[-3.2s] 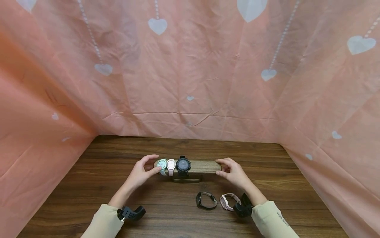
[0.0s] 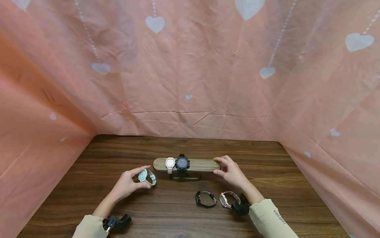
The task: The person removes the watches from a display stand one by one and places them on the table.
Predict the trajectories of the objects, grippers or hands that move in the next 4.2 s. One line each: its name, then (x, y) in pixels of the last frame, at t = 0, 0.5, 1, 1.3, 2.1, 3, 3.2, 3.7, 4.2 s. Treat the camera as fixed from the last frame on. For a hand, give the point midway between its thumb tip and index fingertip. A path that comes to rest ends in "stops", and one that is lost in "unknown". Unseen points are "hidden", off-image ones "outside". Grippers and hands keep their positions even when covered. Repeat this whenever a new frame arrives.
mint green watch: (147, 177) (154, 187) (168, 193) (174, 194) (183, 197) (184, 199) stops
left hand: (154, 176) (161, 187) (175, 193) (180, 195) (188, 197) (187, 200) (188, 200) (183, 190) (175, 178)

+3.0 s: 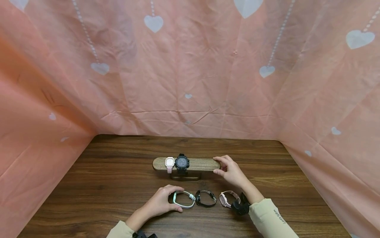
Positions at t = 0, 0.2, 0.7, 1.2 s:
left hand: (187, 200) (187, 200) (183, 189) (174, 178)

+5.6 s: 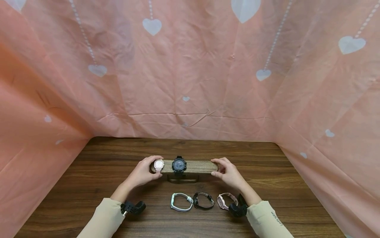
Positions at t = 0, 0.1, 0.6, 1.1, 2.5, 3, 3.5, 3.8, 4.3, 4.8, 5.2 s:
pink square-faced watch: (159, 166) (159, 166) (158, 166) (155, 166) (146, 174) (146, 181) (151, 188) (155, 191) (159, 194) (158, 196) (156, 199)
left hand: (165, 166) (165, 166) (165, 166) (163, 167) (154, 173) (154, 180) (159, 187) (162, 190) (167, 194) (164, 196) (160, 198)

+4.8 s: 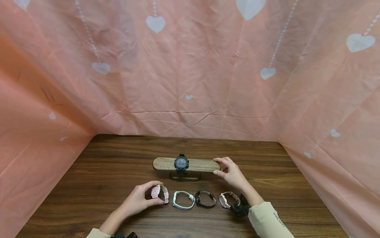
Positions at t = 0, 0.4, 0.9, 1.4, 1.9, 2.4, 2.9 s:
left hand: (166, 193) (162, 195) (161, 198) (161, 198) (160, 195) (160, 183) (162, 173)

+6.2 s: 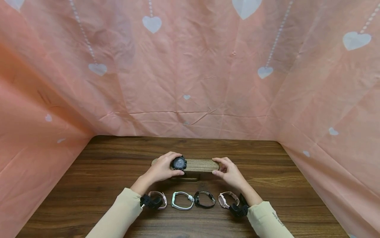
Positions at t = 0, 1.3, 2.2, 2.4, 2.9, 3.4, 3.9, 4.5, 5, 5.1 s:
chunky black sports watch: (179, 164) (170, 163) (166, 164) (165, 163) (160, 163) (156, 163) (152, 165) (149, 167) (147, 171) (146, 172)
left hand: (187, 164) (177, 164) (174, 164) (172, 164) (168, 164) (165, 164) (160, 165) (157, 168) (155, 171) (155, 172)

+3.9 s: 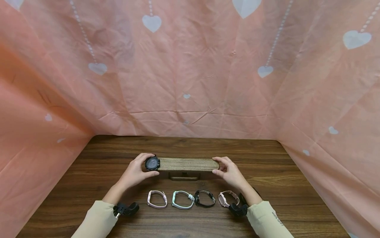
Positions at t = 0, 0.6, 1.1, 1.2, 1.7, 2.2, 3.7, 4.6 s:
chunky black sports watch: (152, 164) (149, 167) (147, 170) (146, 171) (145, 175) (139, 182) (129, 196) (130, 196)
left hand: (161, 165) (157, 167) (155, 171) (155, 172) (153, 176) (147, 182) (131, 196) (131, 194)

